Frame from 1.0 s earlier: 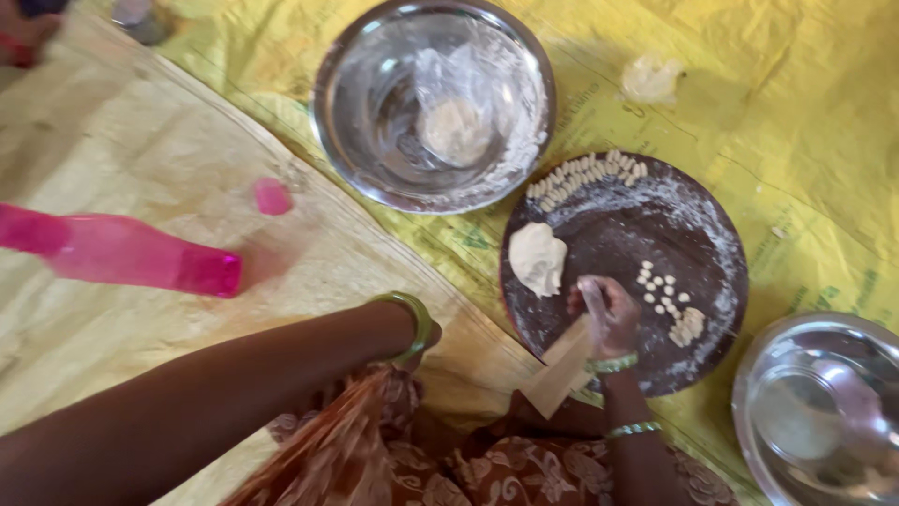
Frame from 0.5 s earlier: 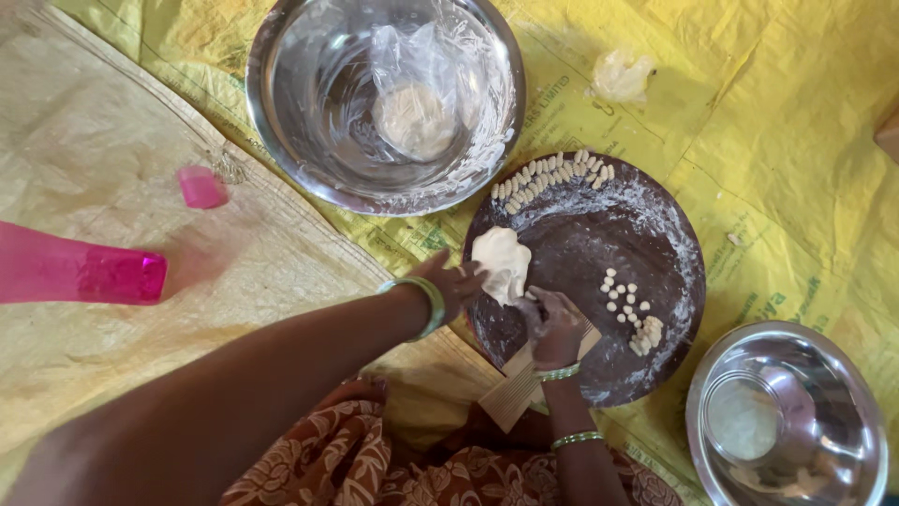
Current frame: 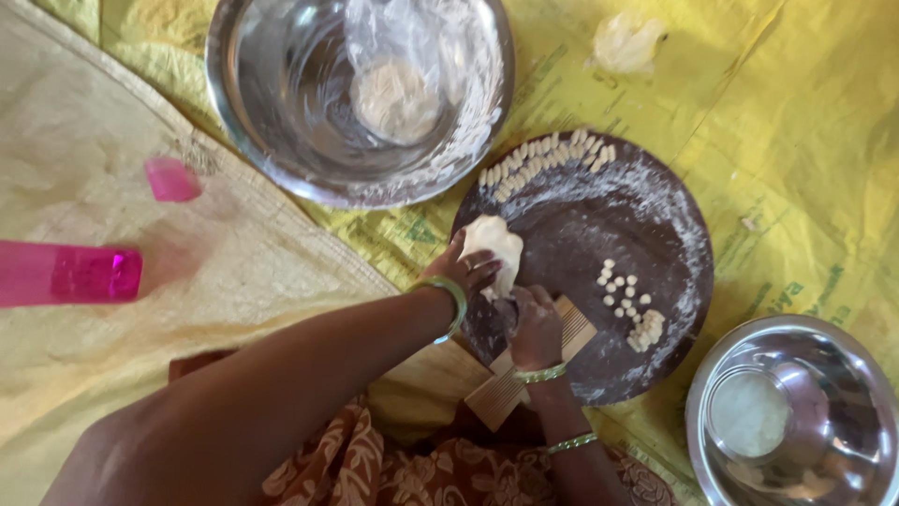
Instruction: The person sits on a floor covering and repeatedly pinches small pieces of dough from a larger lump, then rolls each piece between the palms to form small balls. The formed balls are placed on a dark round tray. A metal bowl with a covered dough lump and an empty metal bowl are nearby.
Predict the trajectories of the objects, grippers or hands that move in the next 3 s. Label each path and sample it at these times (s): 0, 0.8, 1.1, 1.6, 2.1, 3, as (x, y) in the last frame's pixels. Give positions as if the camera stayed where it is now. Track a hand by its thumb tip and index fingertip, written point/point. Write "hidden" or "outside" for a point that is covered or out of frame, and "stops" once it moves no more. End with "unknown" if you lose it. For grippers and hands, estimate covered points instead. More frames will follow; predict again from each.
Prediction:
small pinch of dough: hidden (598, 336) (611, 361) (624, 357) (607, 351) hidden
left hand: (462, 301)/(493, 281) (471, 297)/(496, 270) (456, 250)/(492, 244) (458, 301)/(487, 278) (429, 319)/(450, 298) (377, 344)/(382, 323)
right hand: (504, 298)/(511, 289) (601, 342)/(600, 326) (604, 368)/(608, 348) (633, 356)/(619, 341) (616, 342)/(603, 336) (610, 329)/(601, 320)

